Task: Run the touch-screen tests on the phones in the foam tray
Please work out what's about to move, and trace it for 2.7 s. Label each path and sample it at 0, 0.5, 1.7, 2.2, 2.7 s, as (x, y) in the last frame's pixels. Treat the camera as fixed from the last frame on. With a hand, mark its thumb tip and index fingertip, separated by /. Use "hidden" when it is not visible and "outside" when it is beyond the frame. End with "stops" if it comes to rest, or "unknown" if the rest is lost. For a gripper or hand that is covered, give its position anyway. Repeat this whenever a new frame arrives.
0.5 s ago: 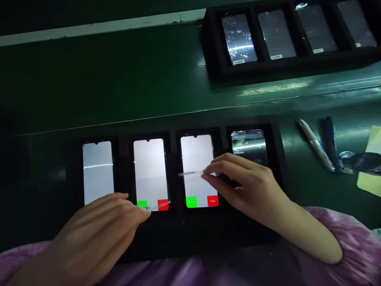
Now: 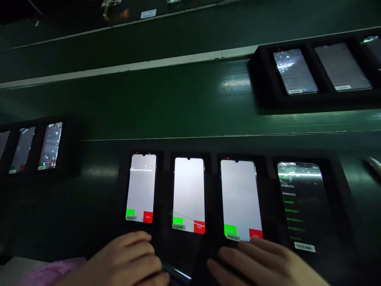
clear plastic sheet: (188, 211) (182, 196) (141, 169) (112, 220) (130, 191)
clear screen film with barcode label: (189, 195) (189, 195) (187, 173) (192, 190) (192, 190)
right hand: (229, 264)/(211, 262) (201, 231)/(199, 235) (200, 190)/(200, 189) unknown

